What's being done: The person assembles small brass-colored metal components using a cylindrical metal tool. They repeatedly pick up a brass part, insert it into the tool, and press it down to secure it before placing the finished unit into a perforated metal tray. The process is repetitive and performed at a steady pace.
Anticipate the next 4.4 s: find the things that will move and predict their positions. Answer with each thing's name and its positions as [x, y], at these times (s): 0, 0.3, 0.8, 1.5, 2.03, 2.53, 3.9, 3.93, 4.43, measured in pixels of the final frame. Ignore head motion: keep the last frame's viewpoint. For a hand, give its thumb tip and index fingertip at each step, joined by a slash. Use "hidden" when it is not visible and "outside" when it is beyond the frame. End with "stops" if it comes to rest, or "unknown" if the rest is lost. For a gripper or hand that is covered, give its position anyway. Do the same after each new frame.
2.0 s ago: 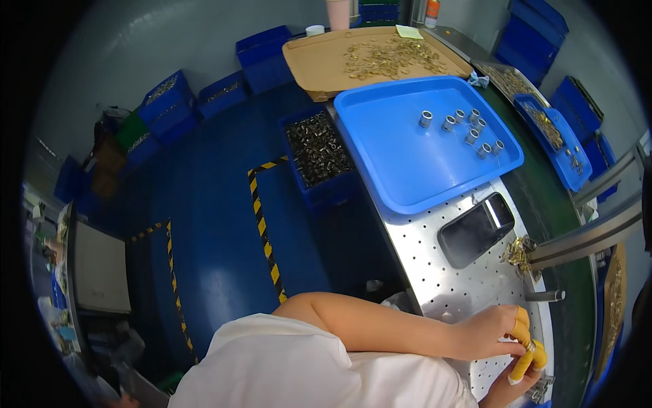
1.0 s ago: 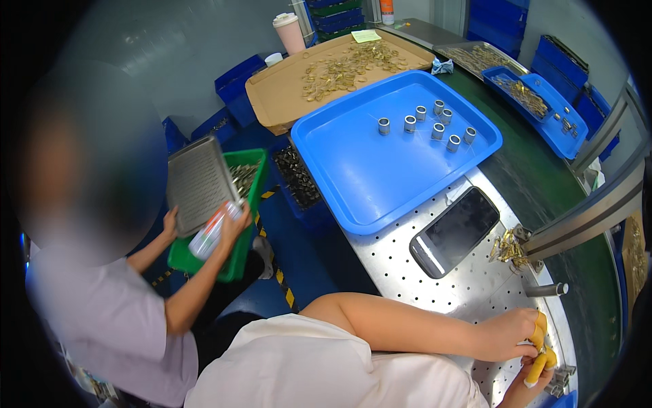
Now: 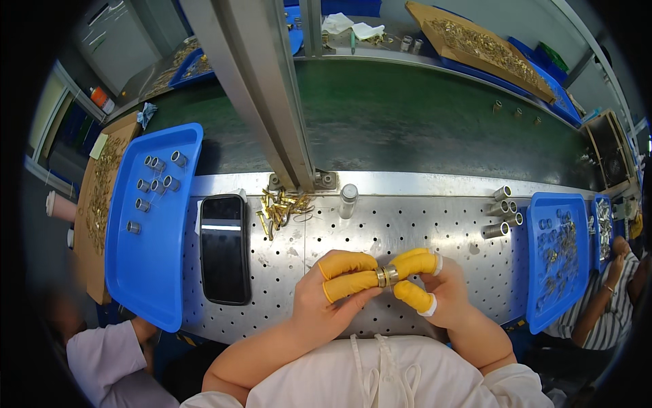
perforated metal tray: [100, 354] [100, 354] [100, 354] [100, 354] [100, 354] [100, 354] [100, 354] [100, 354] [190, 294]
small metal sleeve: [387, 276] [386, 279] [384, 285] [382, 285] [379, 284] [373, 304] [401, 334] [399, 335] [315, 350]
left hand: [377, 292]/[376, 277] [374, 295]/[373, 278] [373, 298]/[375, 285] [371, 298]/[370, 283] [368, 299]/[367, 285] [365, 320]/[356, 293] [362, 350]/[364, 301] [347, 351]/[349, 306] [193, 380]/[191, 361]
right hand: [392, 290]/[395, 275] [386, 296]/[392, 278] [391, 299]/[390, 280] [385, 304]/[388, 283] [383, 303]/[385, 284] [377, 320]/[380, 301] [393, 347]/[397, 321] [392, 348]/[395, 322] [334, 359]/[318, 337]

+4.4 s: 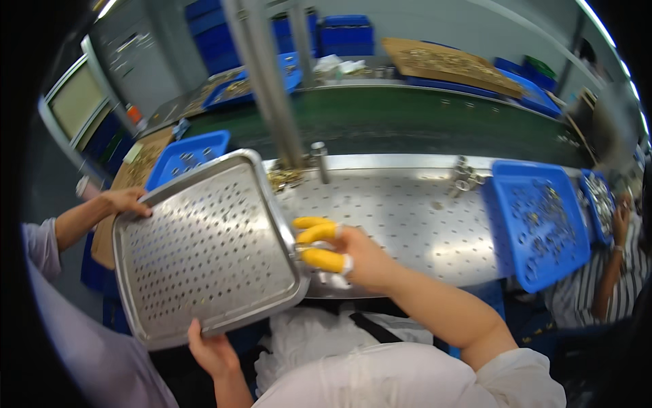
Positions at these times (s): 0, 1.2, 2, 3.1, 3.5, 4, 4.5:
perforated metal tray: [207, 248] [495, 292] [433, 231] [375, 212] [389, 213] [387, 191] [387, 191]
cylindrical metal tool: [321, 162] [321, 162] [321, 162] [291, 189] [308, 187] [352, 202] [343, 208]
small metal sleeve: [296, 251] hidden [533, 269] [445, 240] [461, 237] [394, 186] [374, 208]
left hand: [191, 321]/[194, 307] [436, 344]/[445, 322] [360, 181]/[361, 191] [302, 199]/[297, 193] [319, 201]/[315, 196] [356, 220]/[358, 209] [357, 227]/[360, 212]
right hand: [310, 258]/[301, 243] [581, 364]/[585, 344] [532, 278]/[533, 265] [443, 246]/[453, 236] [458, 242]/[469, 233] [397, 199]/[398, 173] [379, 218]/[372, 194]

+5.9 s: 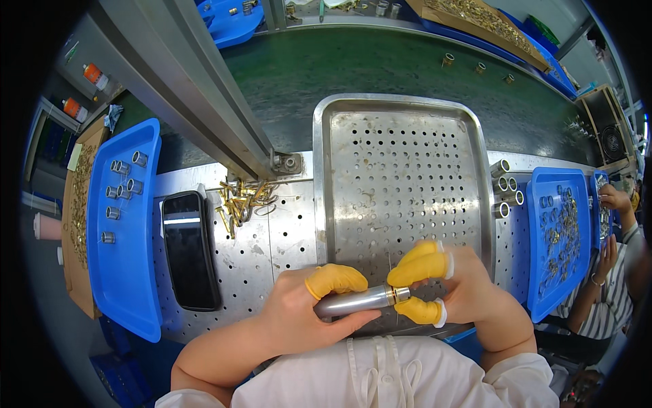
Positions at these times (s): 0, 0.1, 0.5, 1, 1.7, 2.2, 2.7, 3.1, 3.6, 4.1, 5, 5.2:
cylindrical metal tool: [354, 302] [354, 302] [354, 295] [358, 265] [335, 243] [340, 263] [343, 271] [344, 271] [345, 276] [344, 289] [340, 296] [340, 295]
small metal sleeve: [401, 294] [401, 295] [398, 288] [464, 163] [444, 209] [427, 242] [399, 278] [427, 289] [446, 301] hidden hidden hidden
small metal sleeve: [447, 59] [447, 59] [447, 59] [447, 59] [418, 55] [380, 245] [385, 254] [389, 255] [393, 263] [385, 277] [375, 289] [376, 288]
left hand: [373, 317]/[357, 284] [375, 319]/[355, 284] [376, 309]/[355, 269] [361, 279]/[343, 252] [345, 261]/[320, 234] [356, 277]/[335, 248] [355, 286]/[337, 255] [357, 286]/[338, 257] [360, 291]/[341, 258] [357, 305]/[354, 249] [357, 306]/[363, 283] [357, 304]/[364, 281]
right hand: [401, 307]/[395, 280] [399, 307]/[393, 281] [389, 310]/[379, 261] [483, 161]/[464, 145] [432, 62]/[430, 59] [395, 255]/[396, 241] [392, 271]/[393, 245] [397, 274]/[393, 229] [396, 278]/[392, 241] [391, 292]/[387, 258] [383, 304]/[383, 273] [384, 304]/[383, 272]

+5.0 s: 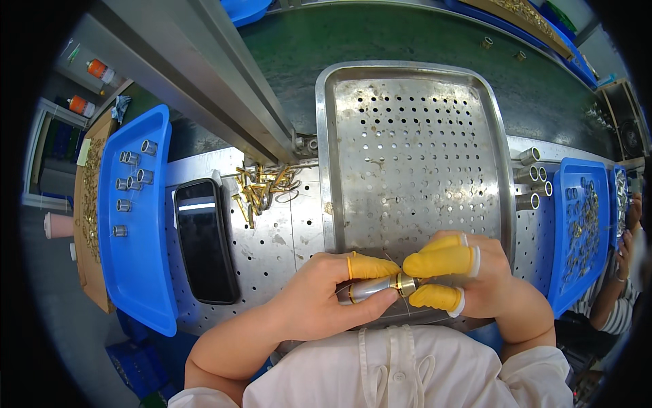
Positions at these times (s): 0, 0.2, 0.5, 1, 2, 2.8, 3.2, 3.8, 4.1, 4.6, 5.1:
cylindrical metal tool: [368, 290] [368, 289] [368, 288] [370, 287] [370, 284] [372, 285] [372, 286] [376, 284] [375, 278] [376, 281] [373, 292]
left hand: [387, 301]/[392, 276] [386, 299]/[393, 274] [387, 298]/[394, 276] [389, 296]/[392, 277] [392, 292]/[390, 275] [395, 294]/[390, 272] [394, 295]/[389, 277] [394, 303]/[391, 270] [387, 296]/[377, 261] [383, 289]/[381, 257] [408, 317]/[395, 243]
right hand: [414, 300]/[416, 267] [415, 299]/[416, 266] [415, 299]/[416, 266] [410, 300]/[414, 264] [413, 294]/[414, 261] [414, 294]/[415, 258] [412, 294]/[413, 260] [413, 291]/[413, 256] [419, 279]/[416, 254] [420, 288]/[416, 252] [405, 301]/[393, 264]

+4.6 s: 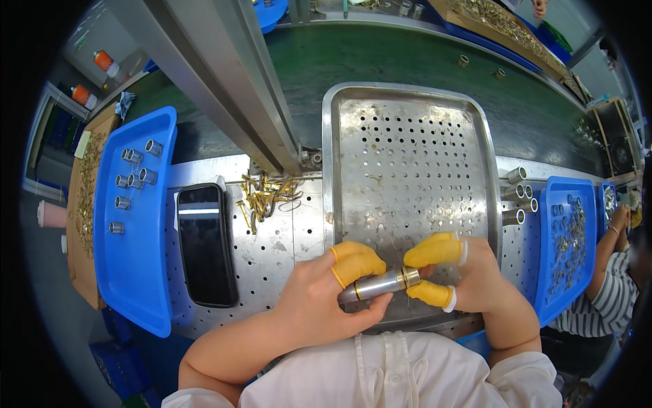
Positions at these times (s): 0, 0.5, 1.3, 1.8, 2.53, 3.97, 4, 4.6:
cylindrical metal tool: [372, 287] [369, 297] [374, 269] [360, 263] [374, 277] [367, 274] [366, 272] [362, 270]
small metal sleeve: [412, 276] [402, 291] hidden hidden hidden hidden hidden hidden
small metal sleeve: [463, 60] [463, 60] [463, 60] [427, 87] [405, 266] [420, 239] [413, 230] [413, 230]
left hand: [378, 295]/[378, 265] [401, 321]/[391, 252] [379, 281]/[372, 261] [368, 270]/[361, 248] [379, 286]/[375, 260] [380, 287]/[376, 255] [379, 285]/[375, 255] [375, 280]/[373, 252]
right hand: [412, 294]/[410, 260] [398, 307]/[388, 272] [474, 76]/[472, 69] [433, 90]/[429, 88] [411, 269]/[413, 254] [432, 260]/[420, 225] [442, 232]/[431, 199] [486, 75]/[486, 71]

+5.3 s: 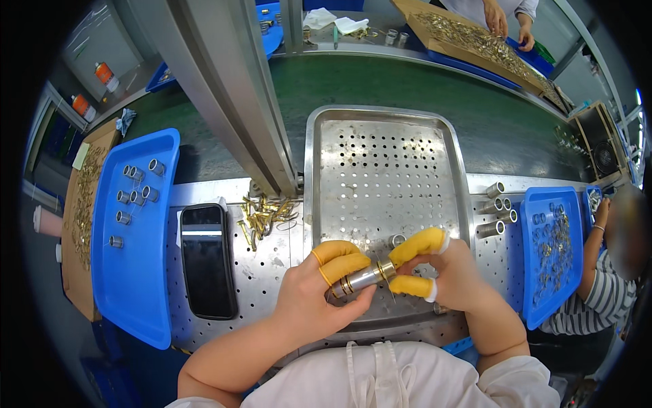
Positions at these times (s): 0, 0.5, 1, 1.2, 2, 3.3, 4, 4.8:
cylindrical metal tool: [356, 282] [367, 289] [367, 290] [369, 291] [370, 300] [375, 271] [236, 287] hidden
small metal sleeve: [387, 268] [396, 274] [394, 274] [398, 276] [402, 288] [372, 296] stops
left hand: [369, 290]/[365, 264] [370, 297]/[369, 272] [373, 298]/[372, 274] [373, 297]/[374, 272] [379, 310]/[376, 270] [360, 290]/[354, 262] [232, 311]/[230, 275] [442, 28]/[440, 21]
right hand: [397, 282]/[399, 260] [400, 289]/[395, 266] [404, 294]/[398, 273] [408, 294]/[406, 257] [393, 311]/[384, 279] [423, 261]/[417, 244] [440, 251]/[433, 215] [499, 300]/[505, 280]

